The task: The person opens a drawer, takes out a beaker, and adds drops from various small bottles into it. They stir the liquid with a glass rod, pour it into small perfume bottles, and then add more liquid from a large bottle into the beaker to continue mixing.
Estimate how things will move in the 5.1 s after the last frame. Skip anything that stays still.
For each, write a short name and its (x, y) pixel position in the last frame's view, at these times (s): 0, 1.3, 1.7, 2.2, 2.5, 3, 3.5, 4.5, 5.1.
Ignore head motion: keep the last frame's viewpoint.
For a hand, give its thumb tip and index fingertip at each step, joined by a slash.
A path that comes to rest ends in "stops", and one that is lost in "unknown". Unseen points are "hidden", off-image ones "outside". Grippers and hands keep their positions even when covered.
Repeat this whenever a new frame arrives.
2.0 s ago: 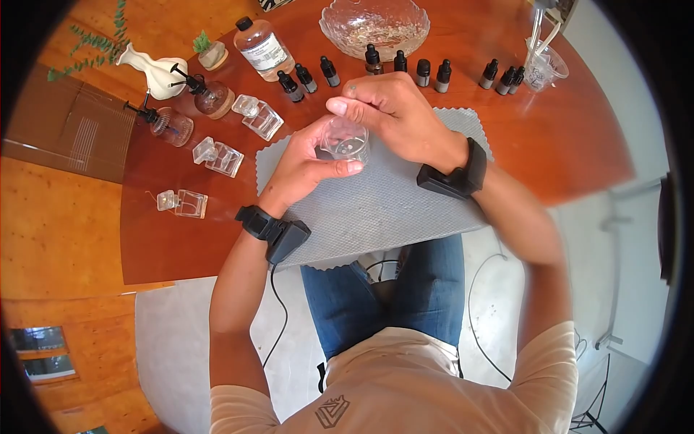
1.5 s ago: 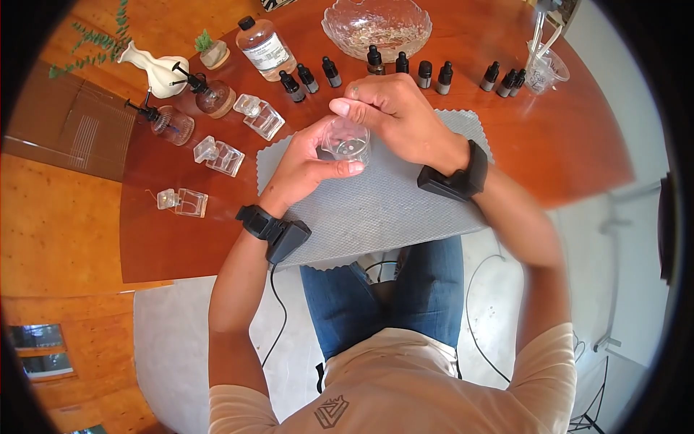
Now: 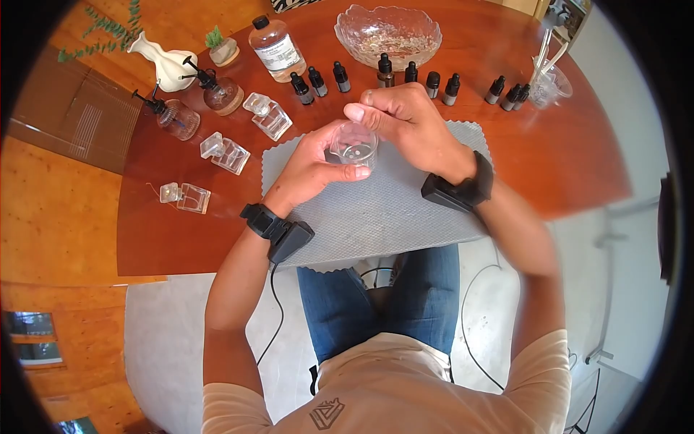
right hand: (347, 110)/(378, 126) (348, 107)/(376, 123) (347, 106)/(375, 125) (348, 108)/(371, 125) (347, 110)/(368, 126) (348, 110)/(362, 127) (348, 114)/(362, 134) (349, 112)/(371, 125) (348, 111)/(370, 126)

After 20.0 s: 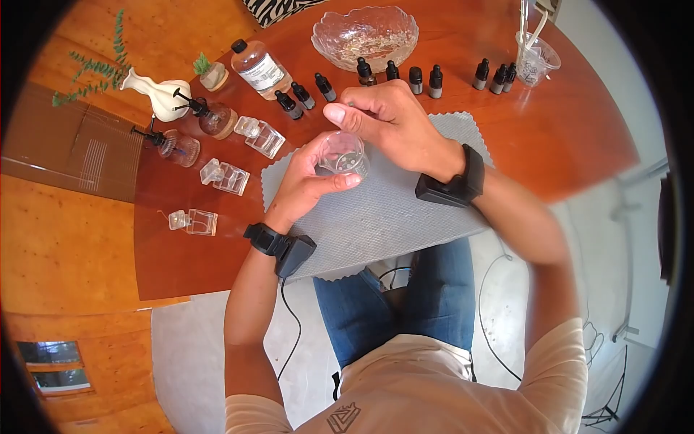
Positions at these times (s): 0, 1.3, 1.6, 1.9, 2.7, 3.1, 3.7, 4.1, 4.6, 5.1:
right hand: (327, 112)/(367, 128) (327, 117)/(356, 132) (325, 120)/(356, 133) (325, 122)/(355, 133) (325, 120)/(355, 132) (327, 118)/(355, 130) (326, 122)/(353, 135) (327, 121)/(346, 134) (328, 119)/(353, 133) (329, 113)/(356, 127)

